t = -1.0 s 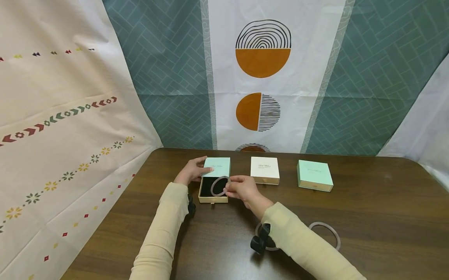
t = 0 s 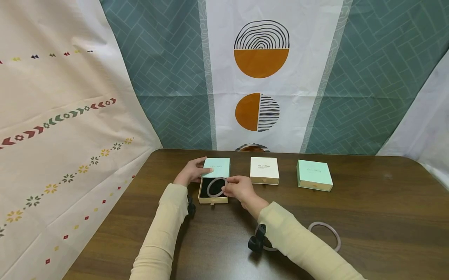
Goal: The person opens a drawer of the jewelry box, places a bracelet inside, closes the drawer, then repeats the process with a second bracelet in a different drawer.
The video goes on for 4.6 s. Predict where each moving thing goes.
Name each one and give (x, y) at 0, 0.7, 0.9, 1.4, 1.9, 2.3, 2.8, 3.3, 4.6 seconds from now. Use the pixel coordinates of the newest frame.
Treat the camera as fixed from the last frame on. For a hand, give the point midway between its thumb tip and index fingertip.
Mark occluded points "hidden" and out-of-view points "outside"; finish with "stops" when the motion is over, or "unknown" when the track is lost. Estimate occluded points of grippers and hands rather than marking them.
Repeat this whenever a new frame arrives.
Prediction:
right hand: (222, 184) (222, 185) (222, 185) (221, 186) (222, 186) (222, 186) (221, 186) (218, 188) (207, 201)

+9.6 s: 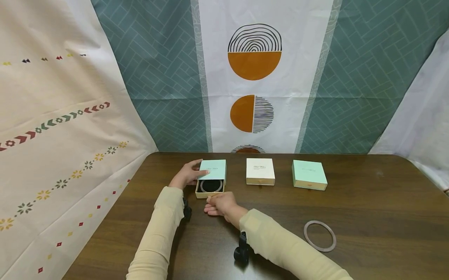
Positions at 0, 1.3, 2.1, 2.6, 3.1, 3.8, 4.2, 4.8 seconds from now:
drawer of mint green jewelry box: (210, 193) (211, 190) (211, 186) (211, 185) stops
right hand: (204, 202) (204, 196) (205, 193) (205, 191) (206, 189) (206, 188) stops

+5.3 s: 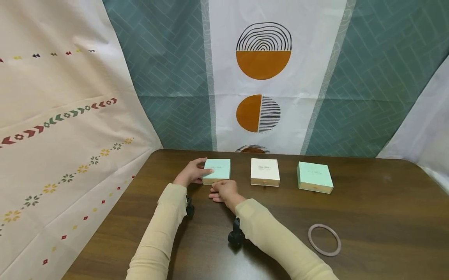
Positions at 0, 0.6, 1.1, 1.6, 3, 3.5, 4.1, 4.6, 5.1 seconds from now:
left hand: (207, 164) (207, 164) (207, 165) (210, 164) (229, 158) (234, 155) (243, 156) (248, 158) (250, 160)
right hand: (210, 185) (207, 188) (211, 186) (219, 183) (242, 177) (251, 174) (259, 175) (262, 178) (263, 183)

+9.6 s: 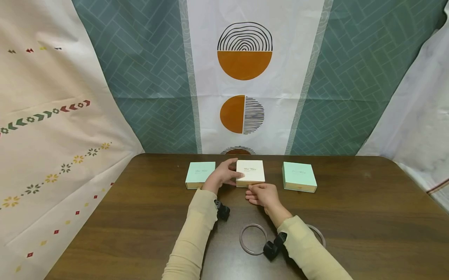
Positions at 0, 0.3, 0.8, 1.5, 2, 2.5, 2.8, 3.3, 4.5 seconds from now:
drawer of cream jewelry box: (250, 184) (250, 184) (250, 185) (250, 186) (250, 187) (250, 189) (250, 189) (250, 190) (250, 193)
right hand: (247, 188) (247, 188) (247, 190) (247, 191) (247, 193) (247, 195) (248, 196) (248, 197) (249, 201)

